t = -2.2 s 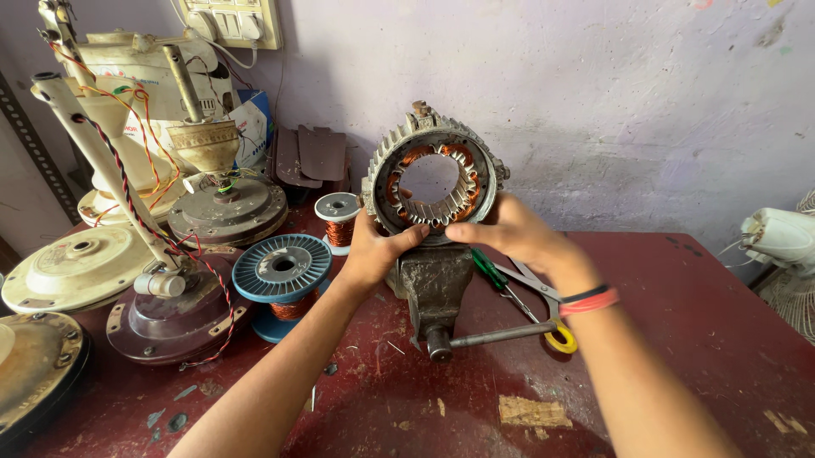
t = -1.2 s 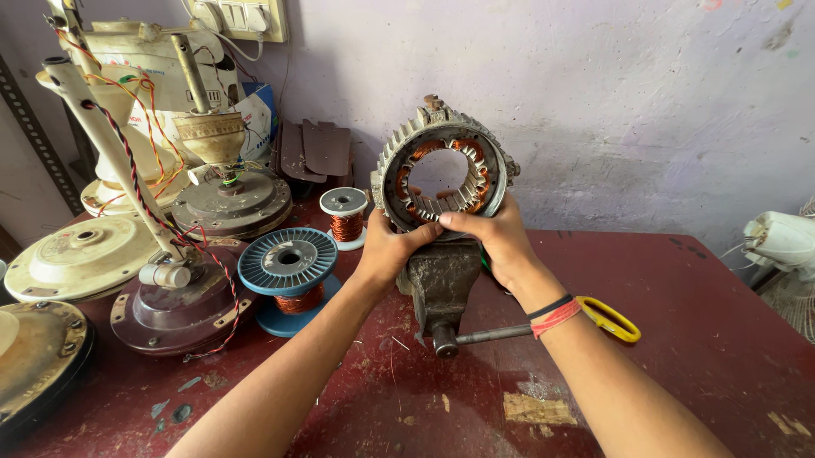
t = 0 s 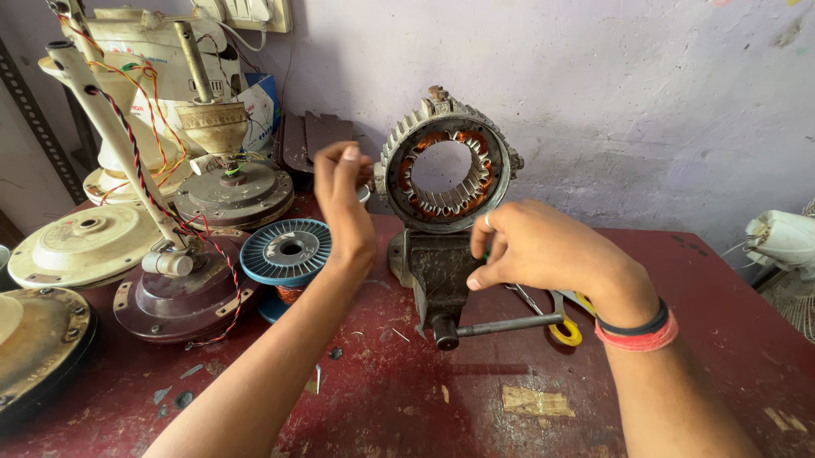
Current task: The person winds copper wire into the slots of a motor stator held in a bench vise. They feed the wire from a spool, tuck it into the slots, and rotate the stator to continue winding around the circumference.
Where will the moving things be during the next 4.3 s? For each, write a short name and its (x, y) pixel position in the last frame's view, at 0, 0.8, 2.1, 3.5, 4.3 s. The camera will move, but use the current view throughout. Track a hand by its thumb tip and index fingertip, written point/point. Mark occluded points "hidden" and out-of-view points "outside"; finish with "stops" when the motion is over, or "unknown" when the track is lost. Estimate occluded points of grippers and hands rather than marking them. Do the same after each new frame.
thin copper wire strand: (481, 265) (445, 261) (461, 251) (461, 206) (450, 206)
left hand: (356, 156)/(356, 146) (426, 254)/(467, 212) (414, 259)/(450, 219) (426, 216)/(442, 196) (419, 210)/(430, 196)
right hand: (472, 282)/(478, 255) (456, 280)/(450, 273) (467, 219)/(454, 216) (470, 197)/(468, 189) (462, 201)/(458, 193)

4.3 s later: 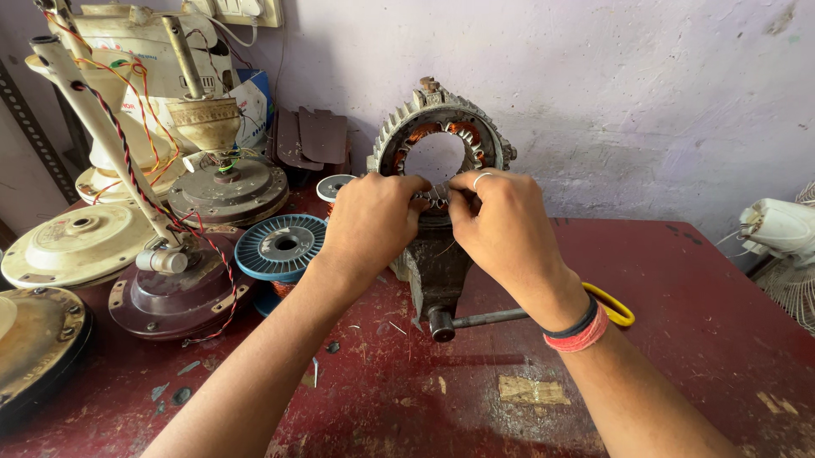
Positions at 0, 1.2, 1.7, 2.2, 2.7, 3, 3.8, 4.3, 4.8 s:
thin copper wire strand: (442, 197) (433, 197) (447, 202) (461, 257) (465, 251) (466, 255) (464, 247) stops
left hand: (411, 202)/(423, 188) (386, 168)/(395, 168) (338, 137)/(392, 157) (354, 141)/(414, 169) (360, 142)/(426, 168) (359, 149)/(410, 159) (432, 213)/(427, 182) (431, 210)/(426, 184) (430, 213)/(419, 178)
right hand: (453, 192)/(450, 183) (454, 210)/(445, 199) (447, 190)/(448, 188) (442, 191)/(440, 186) (464, 202)/(468, 197) (457, 216)/(458, 209) (458, 228)/(459, 226) (458, 237)/(465, 237) (461, 233)/(462, 233)

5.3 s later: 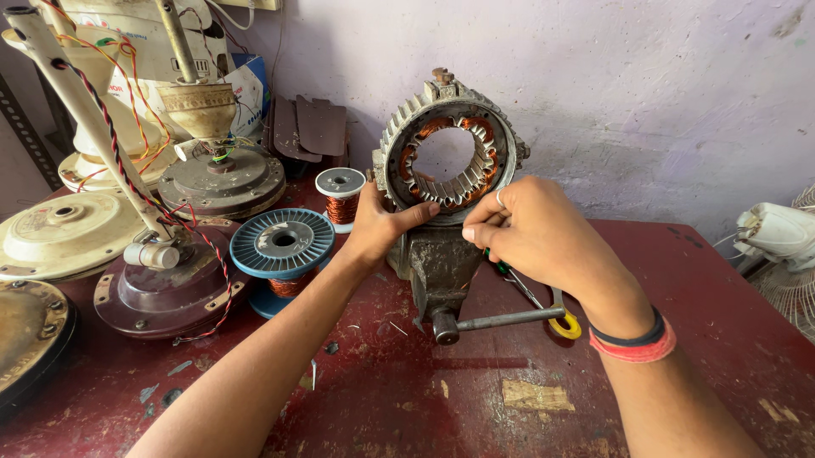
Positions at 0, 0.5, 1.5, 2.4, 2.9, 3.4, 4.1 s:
thin copper wire strand: (474, 247) (478, 252) (463, 224) (469, 245) (465, 240) (473, 251) (471, 248)
left hand: (435, 206)/(414, 177) (437, 208)/(415, 174) (435, 209)/(418, 163) (436, 210)/(426, 185) (436, 210)/(427, 183) (435, 211)/(434, 197) (435, 210)/(433, 183)
right hand: (470, 231)/(471, 229) (474, 238)/(476, 236) (440, 230)/(465, 232) (465, 210)/(466, 213) (459, 194)/(460, 187) (464, 204)/(464, 198) (466, 225)/(465, 218)

